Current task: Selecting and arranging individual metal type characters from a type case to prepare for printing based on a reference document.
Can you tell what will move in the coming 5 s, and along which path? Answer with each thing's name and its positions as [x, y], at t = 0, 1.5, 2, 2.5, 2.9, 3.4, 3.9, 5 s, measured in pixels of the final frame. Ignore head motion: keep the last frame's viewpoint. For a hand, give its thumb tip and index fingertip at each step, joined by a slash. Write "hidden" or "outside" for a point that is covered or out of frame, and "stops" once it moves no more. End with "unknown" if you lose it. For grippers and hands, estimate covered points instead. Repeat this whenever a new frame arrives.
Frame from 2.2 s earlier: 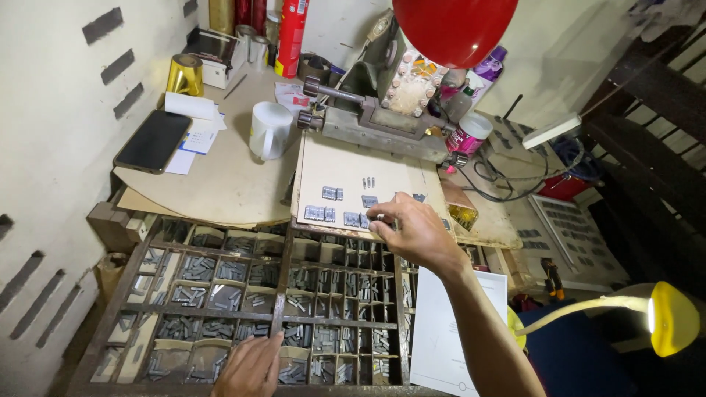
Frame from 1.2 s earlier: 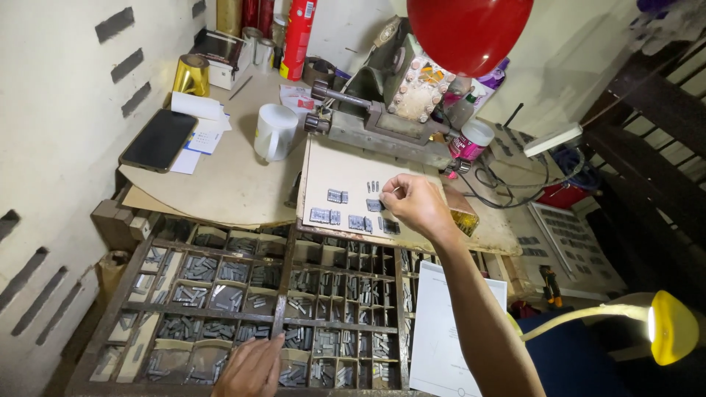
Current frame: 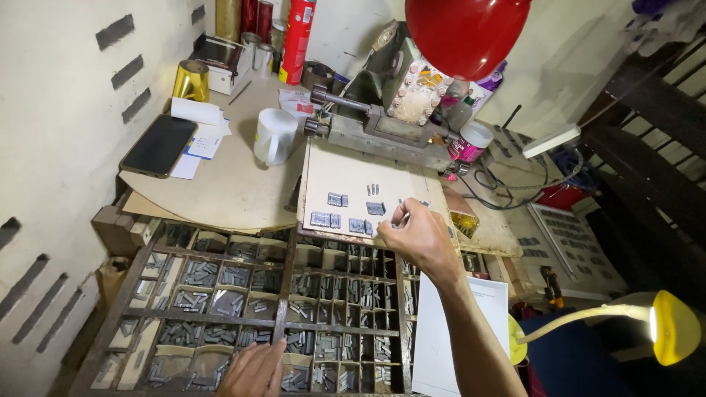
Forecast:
small metal type piece: [367, 191] [385, 205] stops
small metal type piece: [373, 190] [373, 190] [373, 190] [374, 184] [390, 177] [414, 211] [412, 212] [403, 201]
left hand: [283, 364]/[285, 341] [280, 363]/[284, 341] [281, 362]/[284, 341] [280, 360]/[283, 340] [276, 355]/[284, 344] [276, 352]/[282, 345] [279, 350]/[284, 343] [279, 361]/[284, 342]
right hand: [388, 229]/[396, 229] [391, 211]/[385, 204] [389, 206]/[386, 203] [372, 192]/[372, 183] [391, 183]/[384, 184] [420, 210]/[413, 210] [419, 212]/[410, 214] [405, 211]/[397, 209]

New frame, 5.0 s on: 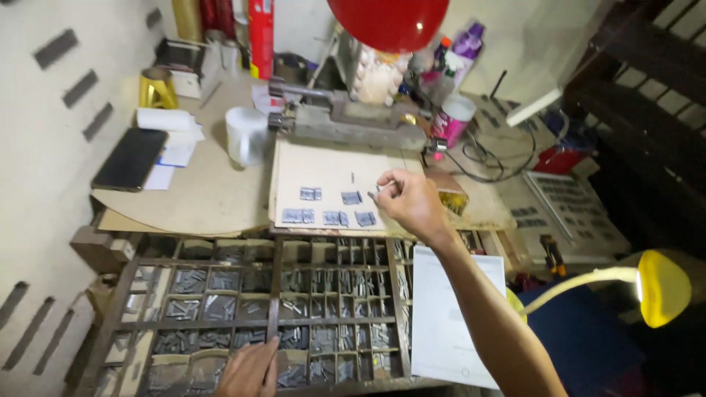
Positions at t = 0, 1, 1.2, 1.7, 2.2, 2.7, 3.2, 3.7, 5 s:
small metal type piece: [353, 178] [352, 176] [356, 176] [368, 196] hidden hidden hidden hidden hidden
right hand: [382, 197]/[374, 197] [355, 182]/[351, 184] [363, 184]/[355, 177] [365, 199]/[367, 198] [345, 196]/[361, 191] [351, 192]/[363, 187] [356, 184]/[355, 183] [360, 202]/[344, 178] [394, 307]/[390, 301]

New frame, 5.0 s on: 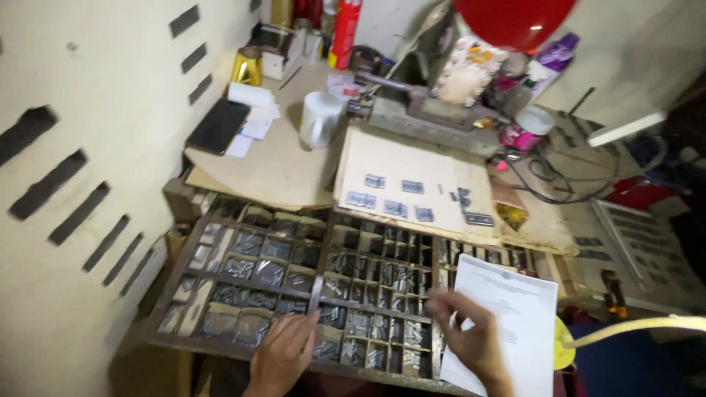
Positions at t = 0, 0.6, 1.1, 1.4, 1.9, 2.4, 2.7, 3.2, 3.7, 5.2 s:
left hand: [314, 333]/[319, 312] [314, 327]/[317, 308] [312, 331]/[315, 304] [313, 330]/[316, 306] [312, 329]/[315, 306] [320, 318]/[321, 311] stops
right hand: [436, 303]/[434, 296] [395, 342]/[392, 349] [391, 341]/[388, 347] [389, 341]/[386, 354] [393, 337]/[389, 347] [407, 339]/[404, 348] stops

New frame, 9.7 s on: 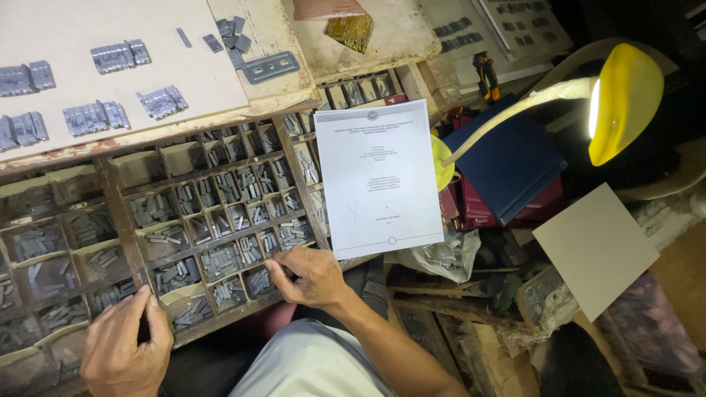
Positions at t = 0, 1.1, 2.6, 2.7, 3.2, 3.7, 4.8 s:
right hand: [269, 262]/[275, 267] [265, 255]/[273, 250] [273, 246]/[279, 240] stops

